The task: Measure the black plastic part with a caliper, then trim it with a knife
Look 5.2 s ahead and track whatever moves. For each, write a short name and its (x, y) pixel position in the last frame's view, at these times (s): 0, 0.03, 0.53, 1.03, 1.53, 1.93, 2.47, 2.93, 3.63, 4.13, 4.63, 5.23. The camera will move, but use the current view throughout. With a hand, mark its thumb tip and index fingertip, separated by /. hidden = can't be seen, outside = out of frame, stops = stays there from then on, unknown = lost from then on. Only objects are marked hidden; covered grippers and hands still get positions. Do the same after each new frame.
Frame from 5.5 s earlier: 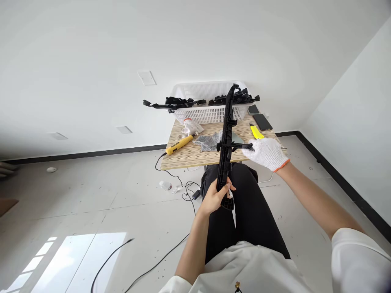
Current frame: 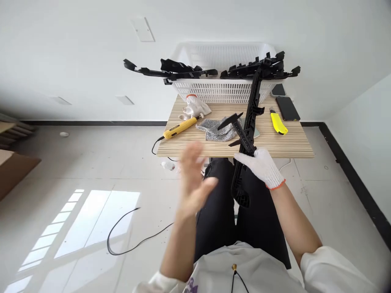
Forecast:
long black plastic part: (249, 134) (249, 133) (237, 129) (239, 129) (237, 130) (238, 129) (242, 131) stops
black caliper: (241, 133) (241, 132) (247, 135) (252, 138) (250, 141) (250, 142) (257, 126) (259, 123) (260, 119) stops

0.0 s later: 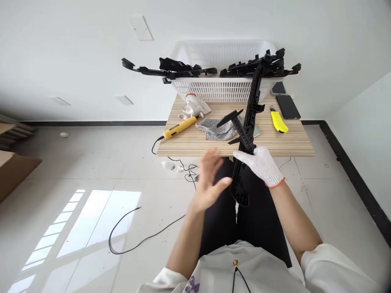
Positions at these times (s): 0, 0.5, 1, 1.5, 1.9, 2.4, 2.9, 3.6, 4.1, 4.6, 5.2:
long black plastic part: (249, 132) (237, 129) (239, 128) (237, 129) (238, 129) (242, 130) stops
black caliper: (241, 131) (247, 134) (252, 137) (250, 140) (250, 141) (257, 125) (259, 122) (260, 118) stops
left hand: (240, 176)/(232, 158) (239, 172)/(235, 173) stops

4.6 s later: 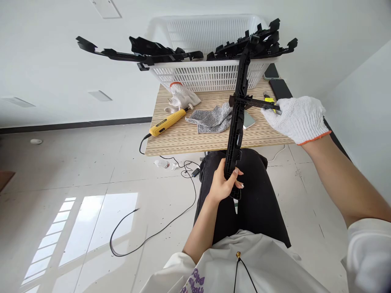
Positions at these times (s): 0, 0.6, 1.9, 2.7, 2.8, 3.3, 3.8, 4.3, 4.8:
long black plastic part: (238, 120) (237, 119) (234, 118) (235, 117) (236, 117) (234, 117) (227, 114) (229, 94) (227, 112)
black caliper: (255, 103) (254, 104) (248, 133) (247, 136) (246, 136) (247, 135) (256, 125) (227, 101) (243, 129)
left hand: (239, 168)/(234, 167) (238, 168)/(234, 167) (237, 167)/(232, 168) (238, 167)/(232, 168) (238, 167)/(233, 168) (238, 166)/(232, 167) (237, 167)/(232, 166) (246, 175)/(241, 162) (236, 166)/(234, 157)
right hand: (264, 108)/(278, 114) (258, 112)/(277, 117) (261, 137)/(272, 143) (255, 138)/(270, 144) (258, 138)/(270, 142) (261, 138)/(272, 144) (251, 144)/(269, 151) (225, 128)/(239, 136) (256, 131)/(261, 134)

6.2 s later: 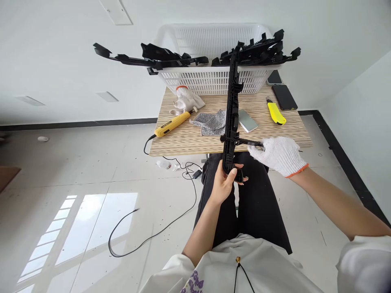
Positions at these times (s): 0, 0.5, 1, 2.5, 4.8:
long black plastic part: (232, 114) (232, 113) (230, 114) (236, 167) (240, 159)
black caliper: (244, 142) (242, 148) (243, 149) (242, 180) hidden
left hand: (235, 167)/(233, 162) (236, 167)/(233, 163) (236, 167)/(233, 163) (232, 192)/(233, 192) (242, 227)/(239, 205)
right hand: (251, 146)/(265, 153) (254, 151)/(262, 154) (252, 151)/(263, 155) (265, 196)/(261, 186) unknown

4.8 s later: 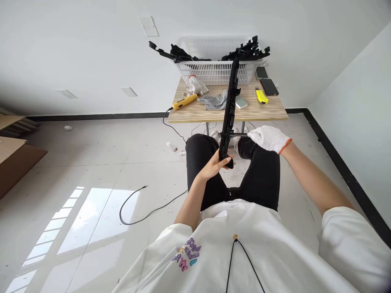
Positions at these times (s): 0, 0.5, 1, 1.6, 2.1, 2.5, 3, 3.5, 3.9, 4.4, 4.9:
black caliper: hidden (233, 132) (231, 131) (230, 134) (229, 136) (230, 137) (230, 137) (230, 139) (230, 140) (230, 141) (231, 136)
left hand: (231, 158)/(230, 152) (227, 150)/(227, 147) (226, 147)/(226, 146) (227, 146)/(226, 146) (226, 146)/(227, 146) (226, 147)/(227, 145) (226, 146)/(227, 145) (226, 146)/(226, 145) (226, 146)/(226, 146) (226, 146)/(228, 146) (229, 153)/(229, 148)

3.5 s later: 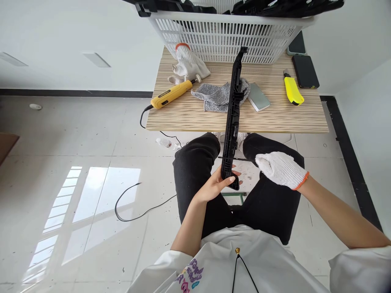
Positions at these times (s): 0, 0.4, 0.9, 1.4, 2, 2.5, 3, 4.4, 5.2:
long black plastic part: (233, 117) (232, 117) (233, 117) (233, 118) (233, 116) (234, 117) (235, 119) (234, 119) (234, 126)
black caliper: (240, 159) (240, 160) (240, 160) (242, 153) (241, 153) (242, 150) hidden (243, 141) (246, 132)
left hand: (235, 177)/(234, 167) (235, 177)/(234, 168) (235, 177)/(236, 169) (239, 189)/(237, 174) stops
right hand: (258, 159)/(262, 170) (255, 160)/(262, 170) (254, 161)/(263, 170) (262, 155)/(265, 165) (254, 150)/(266, 163) (257, 150)/(266, 163) unknown

